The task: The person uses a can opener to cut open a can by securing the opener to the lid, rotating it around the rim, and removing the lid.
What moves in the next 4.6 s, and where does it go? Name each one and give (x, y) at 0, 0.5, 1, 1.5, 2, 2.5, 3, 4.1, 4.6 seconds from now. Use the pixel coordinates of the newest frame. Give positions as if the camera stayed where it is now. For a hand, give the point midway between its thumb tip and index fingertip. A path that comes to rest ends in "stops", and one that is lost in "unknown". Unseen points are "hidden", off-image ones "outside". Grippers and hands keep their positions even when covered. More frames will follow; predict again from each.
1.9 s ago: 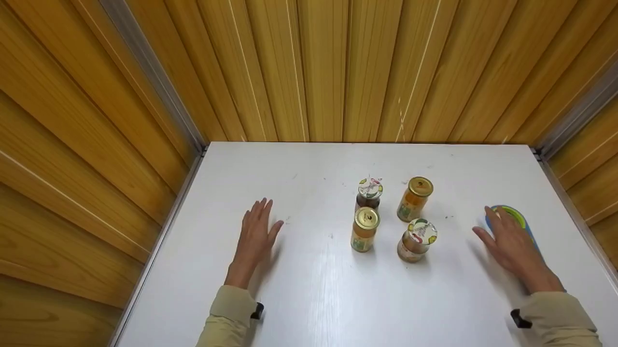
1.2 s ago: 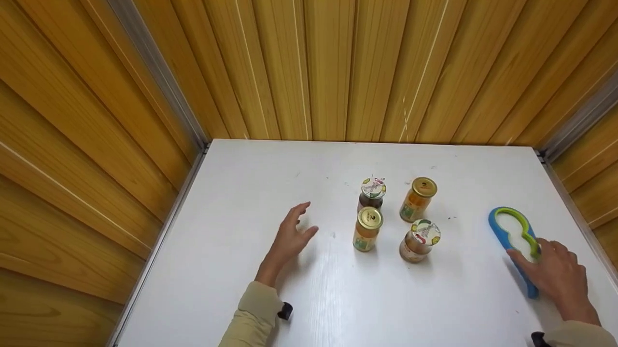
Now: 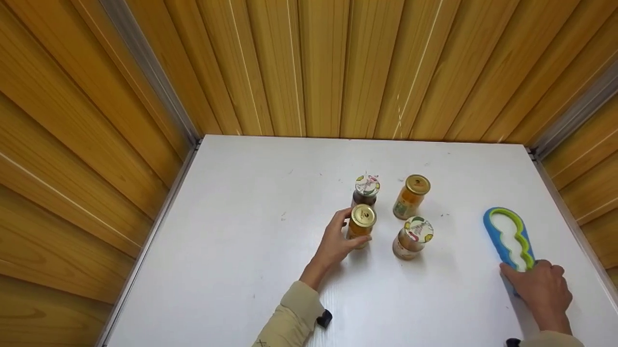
blue and green jar opener: (512, 245) (510, 247) (501, 234) (472, 219) (419, 219) (371, 234) (358, 244) (360, 239) (364, 241)
orange jar with green label: (359, 231) (360, 230) (361, 233) (356, 240) (350, 246) (349, 250) (350, 258) hidden hidden
gold metal lid: (363, 215) (363, 216) (364, 219) (359, 226) (352, 232) (352, 238) (354, 242) (354, 242) (356, 248)
left hand: (369, 225) (374, 224) (376, 227) (372, 235) (366, 241) (365, 244) (367, 251) (369, 248) (364, 256)
right hand: (524, 274) (524, 273) (513, 254) (484, 240) (438, 238) (392, 251) (380, 259) (382, 262) (387, 262)

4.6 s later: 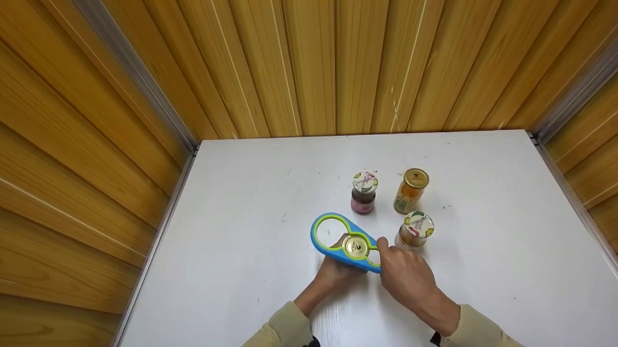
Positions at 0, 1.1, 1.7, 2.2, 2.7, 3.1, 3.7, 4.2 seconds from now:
blue and green jar opener: (354, 246) (356, 277) (373, 271) (376, 276) stops
orange jar with green label: hidden hidden (334, 277) (308, 248) (289, 214) (283, 201) (272, 182) (268, 180)
gold metal lid: (356, 247) (359, 276) (377, 271) (379, 276) stops
left hand: (366, 254) (360, 292) (346, 294) (322, 255) (303, 218) (295, 202) (282, 183) (278, 181)
right hand: (388, 259) (389, 279) (406, 279) (407, 287) stops

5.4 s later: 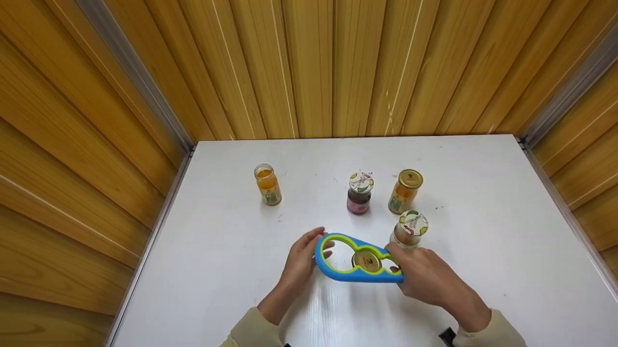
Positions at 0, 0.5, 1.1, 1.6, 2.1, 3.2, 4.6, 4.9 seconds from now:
gold metal lid: (366, 261) (364, 266) (363, 266) (355, 254) (314, 231) (258, 200) (273, 220) (273, 220)
left hand: (327, 233) (360, 258) (367, 257) (361, 246) (320, 229) (269, 201) (283, 221) (283, 220)
right hand: (397, 273) (394, 277) (389, 274) (387, 263) (385, 270) (389, 268) (391, 278) (390, 279)

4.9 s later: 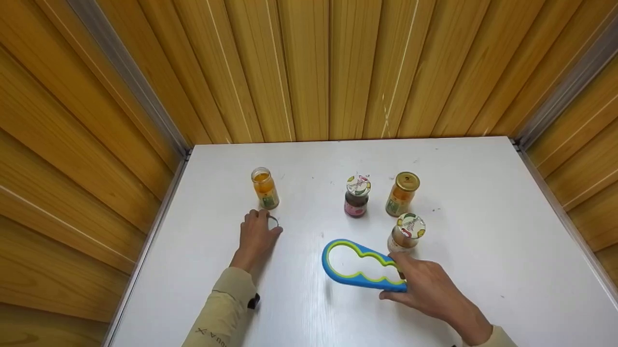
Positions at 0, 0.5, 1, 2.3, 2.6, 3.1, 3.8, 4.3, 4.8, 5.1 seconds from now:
blue and green jar opener: (367, 267) (376, 263) (390, 262) (421, 249) (418, 246) (407, 240) (378, 223) (360, 233) stops
glass jar of amber jam: (402, 242) (402, 242) (402, 242) (400, 240) (391, 243) (359, 254) (339, 258) (346, 254) (354, 253) hidden
white fruit-patterned lid: (410, 226) (410, 226) (410, 226) (406, 229) (393, 232) (362, 240) (341, 245) (348, 242) (359, 237) (360, 237)
left hand: (280, 223) (293, 215) (365, 229) (418, 236) (402, 239) (378, 248) (356, 249) (361, 243) (370, 242) (372, 244)
right hand: (388, 282) (394, 276) (411, 278) (442, 270) (439, 268) (428, 260) (398, 242) (380, 247) (378, 250) (377, 255)

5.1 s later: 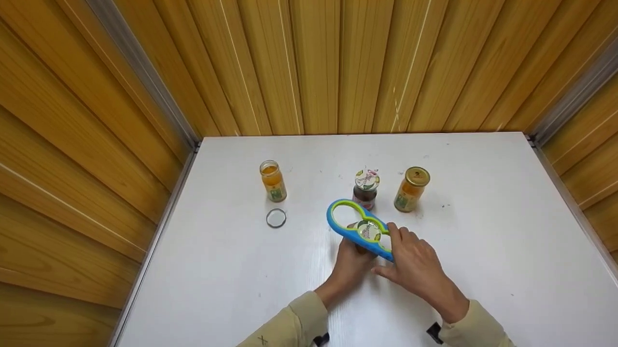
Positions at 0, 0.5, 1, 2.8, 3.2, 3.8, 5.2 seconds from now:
blue and green jar opener: (367, 231) (365, 231) (365, 232) (367, 279) (363, 289) (401, 259) (436, 249)
glass jar of amber jam: hidden hidden hidden hidden hidden (343, 276) (315, 184)
white fruit-patterned lid: (368, 231) (366, 231) (367, 233) (369, 278) (365, 286) (403, 259) (438, 249)
left hand: (380, 238) (381, 239) (379, 239) (382, 294) unknown
right hand: (385, 250) (389, 252) (393, 254) (401, 279) (395, 284) (426, 263) (463, 263)

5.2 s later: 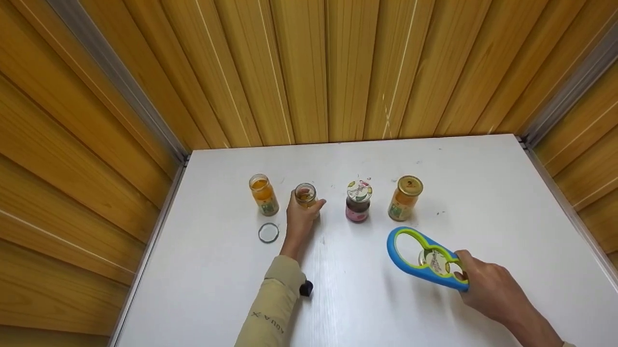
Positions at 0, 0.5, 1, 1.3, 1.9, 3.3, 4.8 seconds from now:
blue and green jar opener: (433, 260) (436, 259) (439, 261) (437, 261) (433, 258) (365, 266) (367, 269)
glass jar of amber jam: (306, 198) (306, 187) (305, 185) (306, 186) (306, 194) stops
white fruit-patterned lid: (435, 260) (438, 259) (441, 261) (439, 260) (435, 258) (369, 266) (358, 274)
left hand: (320, 197) (318, 187) (317, 185) (315, 187) (305, 206) (364, 256) (365, 265)
right hand: (460, 274) (465, 274) (469, 276) (467, 275) (463, 272) (395, 273) (392, 277)

